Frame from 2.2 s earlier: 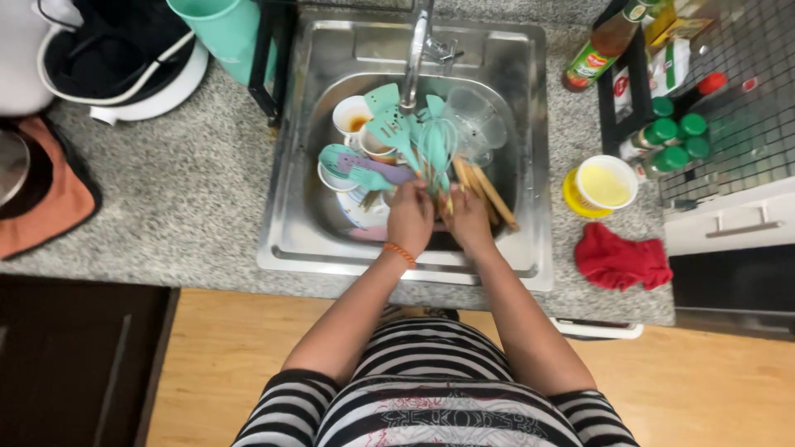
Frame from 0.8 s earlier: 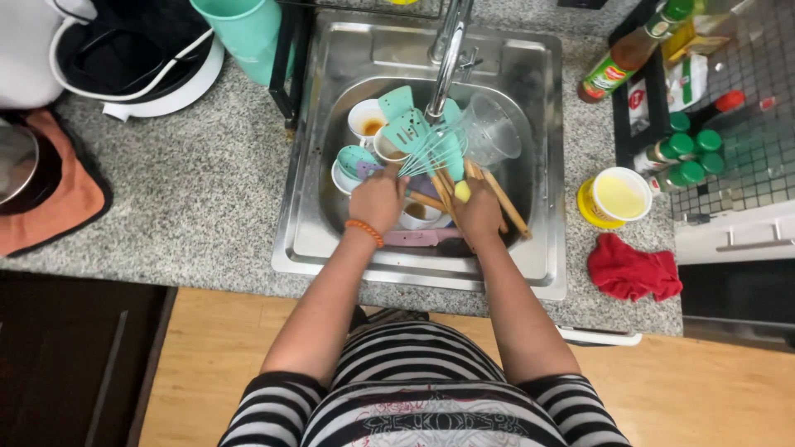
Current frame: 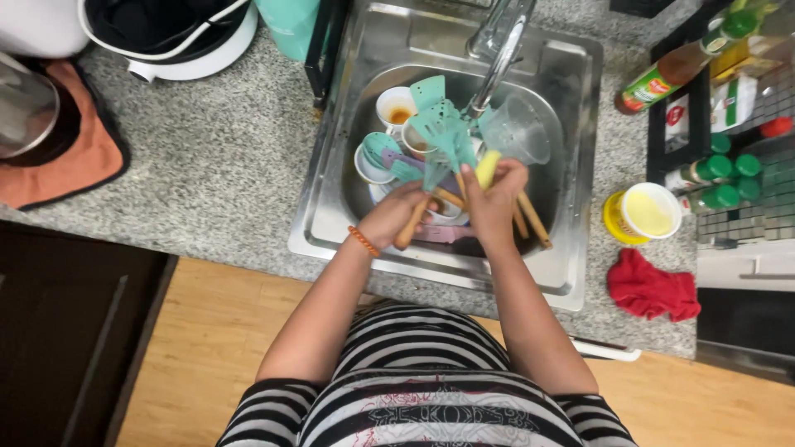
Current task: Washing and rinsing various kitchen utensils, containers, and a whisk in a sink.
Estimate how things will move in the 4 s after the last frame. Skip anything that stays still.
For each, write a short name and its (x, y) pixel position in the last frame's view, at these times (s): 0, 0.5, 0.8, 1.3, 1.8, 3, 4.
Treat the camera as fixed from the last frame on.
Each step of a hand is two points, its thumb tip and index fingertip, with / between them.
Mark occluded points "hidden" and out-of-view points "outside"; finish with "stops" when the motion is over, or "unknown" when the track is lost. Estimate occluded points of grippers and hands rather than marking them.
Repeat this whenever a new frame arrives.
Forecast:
teal whisk with wooden handle: (430, 186) (417, 177) (418, 180) (411, 180) (411, 187) (412, 185) (418, 187)
round yellow sponge: (487, 168) (434, 164) (413, 166) (437, 151) (480, 148) (481, 144) (442, 152)
left hand: (425, 193)/(438, 186) (408, 181)/(412, 192) (407, 181)/(409, 196) (397, 188)/(405, 196) (400, 189)/(409, 200) (400, 187)/(410, 196) (413, 179)/(422, 188)
right hand: (470, 172)/(502, 167) (437, 183)/(437, 161) (424, 197)/(411, 164) (450, 171)/(429, 146) (493, 157)/(484, 131) (493, 151)/(489, 127) (453, 167)/(433, 141)

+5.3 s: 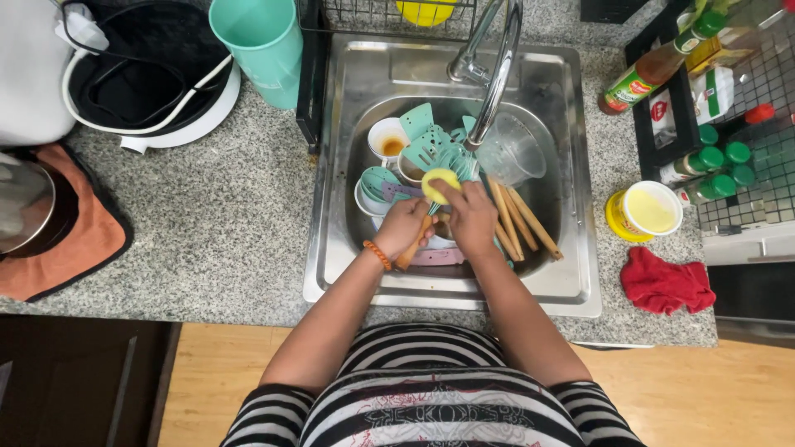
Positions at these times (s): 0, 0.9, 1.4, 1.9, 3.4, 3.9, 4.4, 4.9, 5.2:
teal whisk with wooden handle: (434, 209) (434, 209) (432, 213) (433, 212) (431, 218) (420, 202) (420, 209) (414, 207) (423, 202)
round yellow sponge: (440, 185) (470, 179) (443, 195) (477, 167) (485, 173) (476, 174) (490, 181) (504, 187) (481, 180)
left hand: (429, 199)/(436, 215) (426, 204)/(438, 211) (433, 206)/(436, 220) (430, 209)/(431, 222) (429, 217)/(433, 223) (419, 209)/(418, 190) (424, 217)/(424, 199) (414, 214)/(417, 198) (422, 208)/(429, 188)
right hand: (454, 200)/(432, 181) (486, 196)/(491, 170) (460, 203)/(446, 188) (494, 173)/(482, 156) (495, 176)/(495, 168) (479, 170)/(492, 148) (495, 146)/(477, 160) (517, 154)/(504, 150) (465, 169)/(462, 170)

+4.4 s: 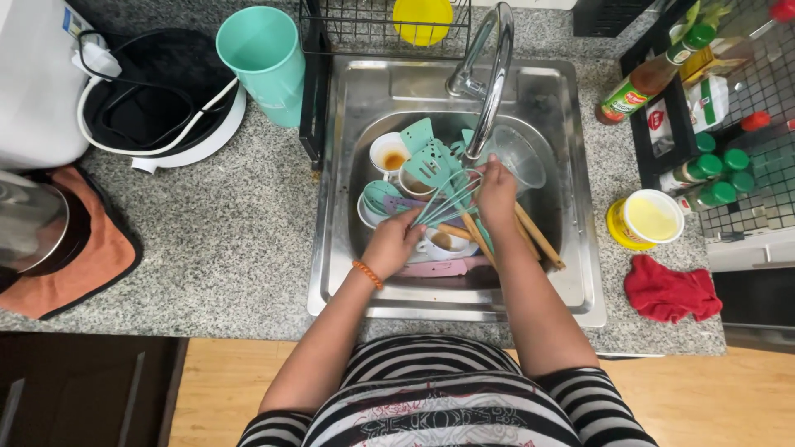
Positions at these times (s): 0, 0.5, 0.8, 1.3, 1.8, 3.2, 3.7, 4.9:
teal whisk with wooden handle: (421, 220) (414, 217) (423, 213) (422, 221) (426, 206) (451, 174) (452, 179) (433, 194)
round yellow sponge: (490, 190) (504, 196) (480, 189) (479, 196) (478, 201) (461, 188) (457, 201) (495, 212)
left hand: (425, 228)/(425, 210) (415, 225)/(417, 209) (422, 219)/(429, 199) (423, 229)/(426, 210) (427, 214)/(431, 217) (447, 223)/(441, 237) (435, 209)/(441, 249) (462, 202)/(458, 199)
right hand: (493, 155)/(476, 170) (516, 164)/(503, 160) (464, 180)/(461, 180) (493, 159)/(480, 182) (503, 169)/(484, 175) (446, 173)/(442, 195) (441, 202)/(432, 202) (481, 203)/(477, 194)

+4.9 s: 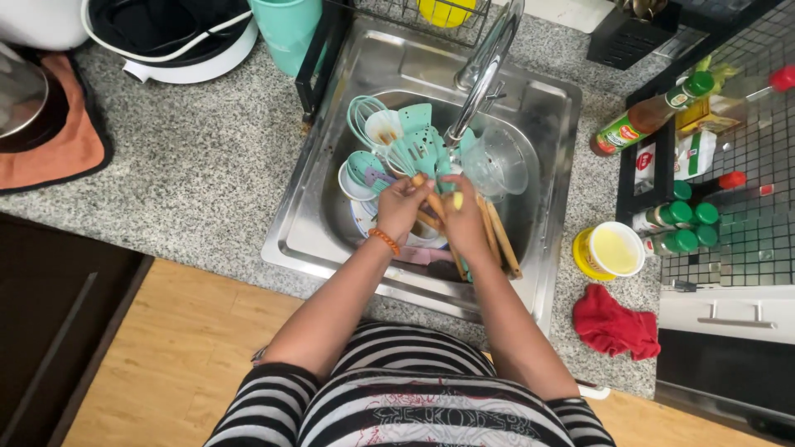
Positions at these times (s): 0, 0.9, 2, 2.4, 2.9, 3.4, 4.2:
teal whisk with wooden handle: (406, 168) (386, 152) (386, 181) (393, 173) (394, 170) (392, 177) (395, 182)
round yellow sponge: (457, 200) (439, 171) (416, 137) (455, 139) (406, 151) (441, 137) (403, 160)
left hand: (431, 183)/(429, 180) (378, 173)/(386, 150) (373, 184)/(391, 189) (383, 177)/(386, 191) (391, 167)/(401, 175) (388, 175)/(390, 187) (394, 168)/(402, 182)
right hand: (446, 187)/(446, 179) (423, 179)/(429, 161) (418, 150)/(417, 137) (455, 139)/(461, 131) (408, 163)/(407, 149) (445, 144)/(448, 140) (400, 173)/(399, 165)

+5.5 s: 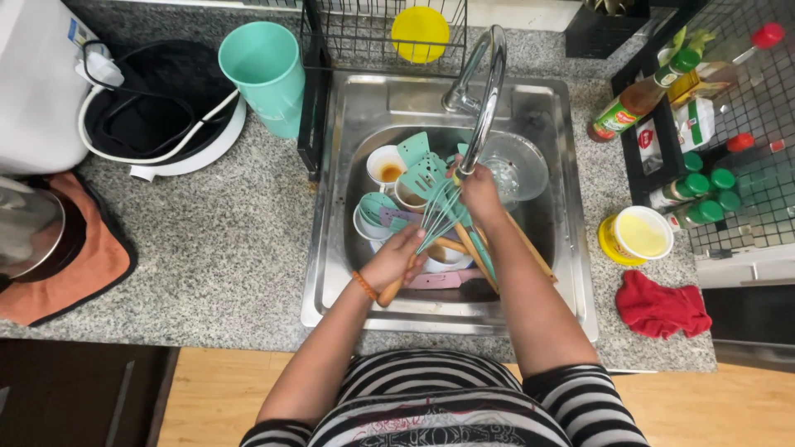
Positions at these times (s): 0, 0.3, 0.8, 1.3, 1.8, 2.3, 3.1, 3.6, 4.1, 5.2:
teal whisk with wooden handle: (425, 238) (427, 238) (434, 232) (436, 202) (434, 224) (430, 206) (431, 200) (434, 209) (430, 215) (431, 224)
round yellow sponge: (457, 178) (458, 185) (458, 196) (451, 205) (446, 192) (455, 187) (429, 218) (437, 215) (436, 195) (438, 198)
left hand: (423, 232)/(432, 237) (424, 229)/(432, 237) (428, 216)/(442, 236) (429, 204)/(434, 226) (424, 204)/(440, 244) (429, 210)/(438, 236) (423, 199)/(434, 206) (425, 212)/(436, 216) (422, 207)/(427, 223) (438, 225)/(443, 233)
right hand: (458, 161)/(449, 173) (468, 166)/(461, 166) (465, 189)/(466, 175) (426, 198)/(464, 181) (460, 173)/(426, 187) (445, 177)/(428, 192) (440, 235)/(431, 217) (447, 229)/(435, 213) (453, 209)/(432, 191) (443, 216)/(436, 190)

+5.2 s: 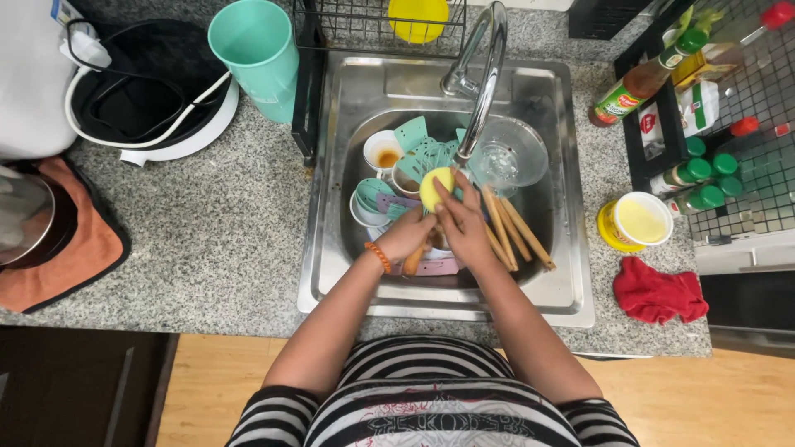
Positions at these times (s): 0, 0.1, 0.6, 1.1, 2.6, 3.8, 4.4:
teal whisk with wooden handle: (429, 214) (428, 216) (427, 221) (425, 211) (460, 217) (603, 213) (506, 204)
round yellow sponge: (436, 187) (440, 190) (468, 172) (439, 179) (499, 212) (623, 227) hidden
left hand: (436, 215)/(441, 222) (437, 222)/(440, 227) (434, 234)/(427, 236) (431, 223)/(420, 208) (464, 231)/(456, 223) (592, 232)/(593, 208) (511, 222)/(504, 207)
right hand: (441, 206)/(433, 179) (440, 207)/(436, 183) (473, 174)/(470, 163) (448, 187)/(432, 167) (500, 222)/(512, 198) (614, 228)/(639, 217) (528, 213)/(528, 200)

